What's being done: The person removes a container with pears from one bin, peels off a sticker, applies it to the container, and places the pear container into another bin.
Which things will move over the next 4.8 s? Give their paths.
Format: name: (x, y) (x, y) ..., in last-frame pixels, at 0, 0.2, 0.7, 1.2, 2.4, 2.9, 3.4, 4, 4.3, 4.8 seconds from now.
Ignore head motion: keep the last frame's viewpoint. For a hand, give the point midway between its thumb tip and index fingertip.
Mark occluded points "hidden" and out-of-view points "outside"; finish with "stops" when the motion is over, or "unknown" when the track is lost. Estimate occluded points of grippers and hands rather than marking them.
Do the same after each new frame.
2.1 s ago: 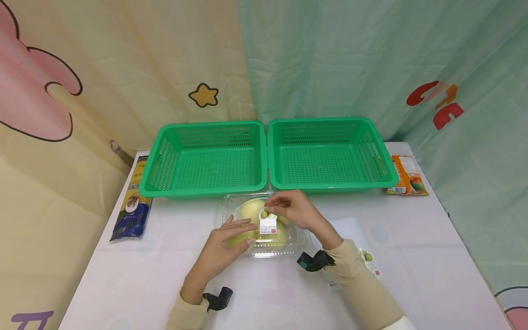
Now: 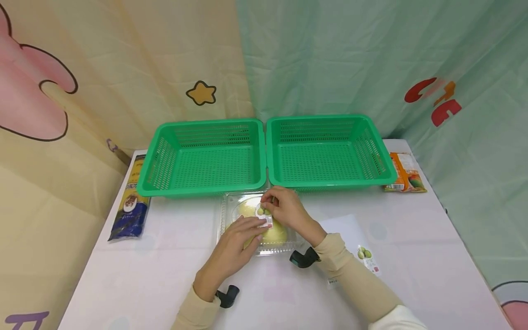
left hand: (264, 235) (264, 234) (259, 220) (261, 214) (256, 215) (256, 216) (256, 216) (255, 214) (257, 215) (252, 214)
right hand: (260, 205) (259, 204) (263, 200) (261, 208) (262, 217) (264, 216) (267, 216) (270, 215) (270, 214) (275, 208)

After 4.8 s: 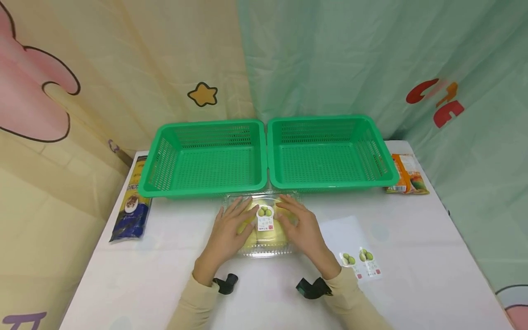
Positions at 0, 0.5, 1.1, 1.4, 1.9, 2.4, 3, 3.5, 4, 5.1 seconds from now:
left hand: (253, 215) (215, 210) (217, 214) (217, 213) (217, 214) (218, 214) (216, 217) (216, 218) (216, 219) (220, 222)
right hand: (276, 209) (304, 205) (303, 208) (303, 208) (303, 208) (304, 206) (304, 210) (303, 212) (304, 214) (304, 219)

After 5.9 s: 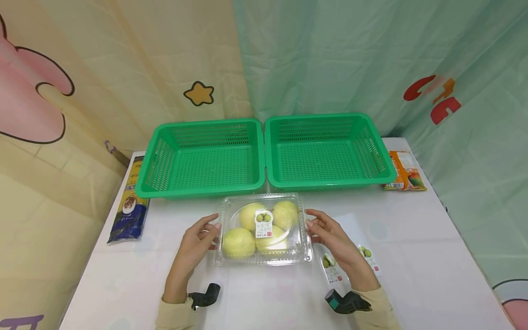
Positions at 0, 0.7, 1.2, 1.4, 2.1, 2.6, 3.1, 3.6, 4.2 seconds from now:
clear plastic container of pears: (263, 230) (263, 231) (264, 230) (264, 230) (268, 226) (269, 222) (270, 220) (272, 218) (275, 215)
white pear label sticker: (264, 224) (264, 224) (265, 224) (265, 224) (268, 221) (269, 217) (270, 215) (272, 211) (275, 207)
right hand: (305, 218) (306, 218) (310, 218) (311, 218) (317, 213) (318, 209) (318, 209) (321, 207) (325, 203)

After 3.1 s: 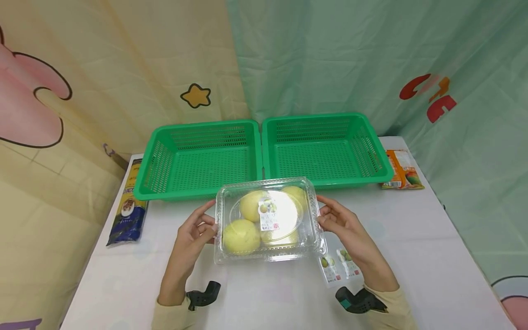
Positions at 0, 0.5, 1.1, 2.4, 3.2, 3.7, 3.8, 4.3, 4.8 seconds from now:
clear plastic container of pears: (268, 220) (270, 218) (273, 215) (287, 193) (305, 168) (311, 154) (312, 151) (315, 148) (317, 153)
white pear label sticker: (268, 215) (270, 211) (273, 207) (288, 185) (309, 159) (314, 144) (315, 141) (316, 140) (319, 145)
left hand: (212, 215) (216, 215) (218, 213) (236, 190) (262, 161) (273, 146) (275, 144) (280, 141) (287, 146)
right hand: (316, 208) (319, 206) (322, 203) (337, 178) (347, 154) (349, 139) (349, 136) (347, 136) (348, 140)

